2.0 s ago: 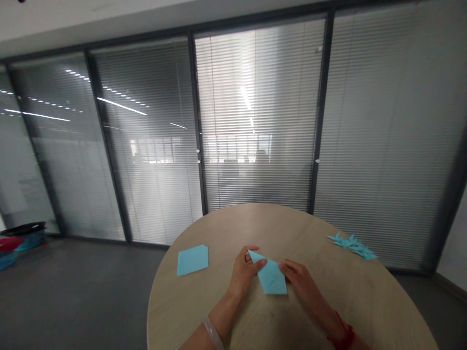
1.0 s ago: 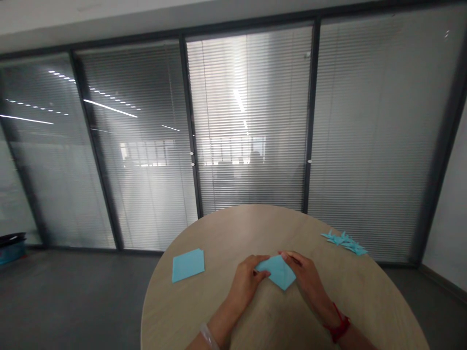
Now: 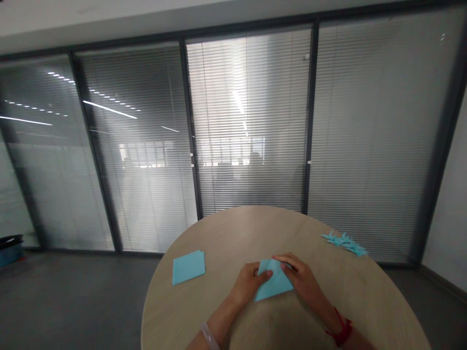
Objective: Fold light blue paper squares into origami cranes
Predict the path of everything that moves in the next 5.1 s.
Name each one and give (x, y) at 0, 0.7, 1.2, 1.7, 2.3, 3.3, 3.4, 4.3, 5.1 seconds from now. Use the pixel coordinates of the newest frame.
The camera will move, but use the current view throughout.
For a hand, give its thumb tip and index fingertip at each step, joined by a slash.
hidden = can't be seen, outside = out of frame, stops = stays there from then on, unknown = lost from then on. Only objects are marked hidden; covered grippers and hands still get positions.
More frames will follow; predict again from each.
light blue folded origami paper: (274, 279) (265, 266) (262, 263) (261, 258) (267, 259) (271, 261) (271, 260) (274, 264) (275, 264)
left hand: (275, 271)/(273, 279) (269, 267)/(271, 264) (262, 261)/(268, 263) (257, 259)/(263, 265) (257, 255)/(264, 254) (269, 267)/(268, 256) (268, 265)/(268, 256) (263, 260)/(263, 264) (256, 253)/(261, 259)
right hand: (281, 262)/(273, 259) (277, 285)/(259, 272) (273, 278)/(266, 280) (270, 282)/(265, 286) (272, 269)/(274, 277) (274, 270)/(276, 257) (274, 270)/(276, 257) (272, 272)/(271, 264) (272, 272)/(271, 267)

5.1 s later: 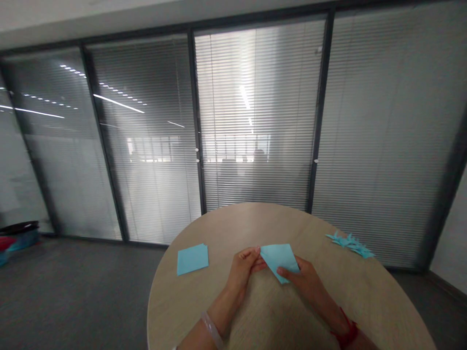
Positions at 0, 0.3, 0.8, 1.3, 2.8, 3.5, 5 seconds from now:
left hand: (261, 248)/(267, 254) (261, 248)/(267, 255) (260, 248)/(262, 257) (268, 254)/(267, 261) (271, 257)/(274, 267) (271, 256)/(272, 267) (275, 267)/(269, 280)
right hand: (277, 268)/(276, 263) (278, 268)/(276, 264) (277, 269)/(275, 266) (278, 268)/(276, 267) (278, 270)/(278, 270) (278, 270)/(278, 274) (277, 272)/(279, 276)

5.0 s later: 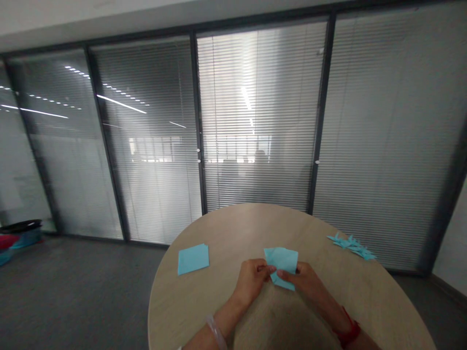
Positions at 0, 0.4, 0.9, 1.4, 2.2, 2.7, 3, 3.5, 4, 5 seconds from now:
light blue folded origami paper: (283, 265) (284, 260) (286, 258) (287, 257) (275, 270) (272, 274) (270, 276) (268, 277) (266, 277) (273, 288)
left hand: (276, 267)/(270, 280) (279, 267)/(273, 279) (276, 264)/(272, 282) (277, 264)/(276, 278) (266, 252)/(272, 262) (262, 252)/(266, 263) (263, 251)/(266, 262) (261, 250)/(267, 259) (264, 252)/(268, 256) (279, 273)/(275, 263)
right hand: (278, 272)/(279, 277) (280, 268)/(281, 273) (281, 266)/(279, 269) (281, 266)/(278, 268) (281, 261)/(280, 265) (281, 265)/(273, 255) (280, 268)/(270, 257) (280, 272)/(267, 262) (279, 278)/(263, 266) (270, 283)/(269, 289)

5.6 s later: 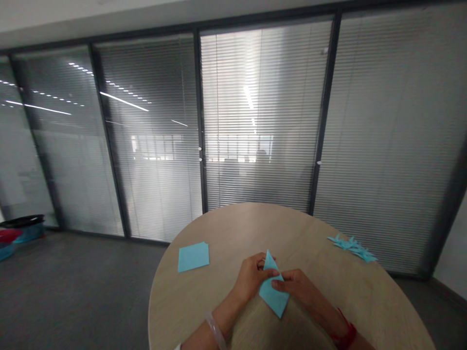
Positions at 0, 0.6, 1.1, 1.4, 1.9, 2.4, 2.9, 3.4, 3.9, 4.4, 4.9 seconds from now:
left hand: (280, 275)/(276, 264) (276, 261)/(273, 263) (272, 254)/(272, 260) (268, 251)/(272, 261) (266, 249)/(270, 263) (272, 253)/(273, 266) (273, 256)/(274, 266) (276, 259)/(276, 271) unknown
right hand: (271, 284)/(271, 292) (269, 286)/(271, 294) (268, 286)/(274, 298) (268, 287)/(275, 299) (269, 289)/(274, 300) (271, 289)/(275, 297) (271, 289)/(277, 297) (272, 288)/(277, 296) (273, 285)/(275, 292) (275, 275)/(288, 290) (276, 274)/(284, 290)

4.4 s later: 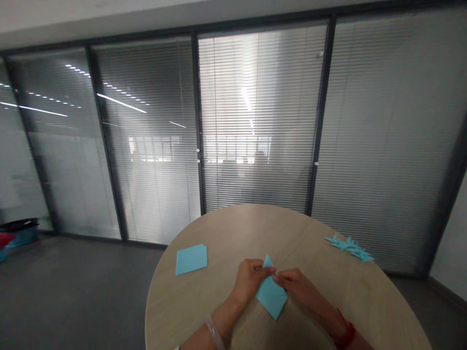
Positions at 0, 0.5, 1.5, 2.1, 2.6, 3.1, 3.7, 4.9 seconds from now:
light blue folded origami paper: (271, 292) (267, 283) (266, 285) (271, 294) (273, 298) (267, 288) (265, 283) (282, 276)
left hand: (278, 267)/(264, 279) (271, 261)/(264, 273) (272, 261)/(269, 272) (274, 264)/(273, 272) (270, 258)/(272, 272) (260, 249)/(264, 259) (253, 244)/(258, 257) (275, 277)/(274, 253)
right hand: (272, 276)/(285, 291) (273, 275)/(281, 291) (271, 275)/(280, 291) (271, 273)/(278, 288) (271, 277)/(281, 291) (271, 276)/(276, 289) (273, 274)/(279, 289) (286, 259)/(289, 271)

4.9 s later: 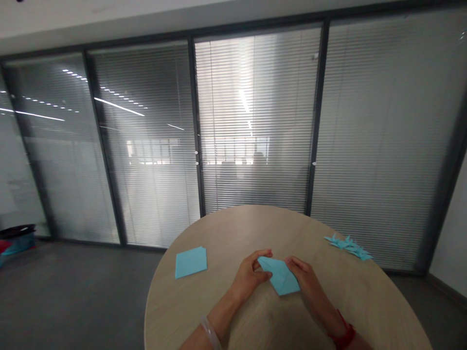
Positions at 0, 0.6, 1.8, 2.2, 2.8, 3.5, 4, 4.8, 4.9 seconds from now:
light blue folded origami paper: (280, 276) (280, 283) (266, 263) (264, 259) (263, 255) (268, 254) (271, 257) stops
left hand: (274, 277)/(272, 254) (267, 273)/(274, 270) (267, 262)/(270, 259) (262, 257)/(266, 256) (258, 254)/(262, 255) (274, 266)/(275, 255) (273, 263)/(279, 258) (273, 266)/(264, 261) (273, 266)/(264, 261)
right hand: (284, 260)/(287, 271) (281, 264)/(285, 277) (280, 276)/(266, 271) (277, 274)/(269, 275) (273, 277)/(268, 281) (276, 266)/(281, 276) (275, 268)/(278, 253) (277, 267)/(275, 268) (277, 268)/(275, 268)

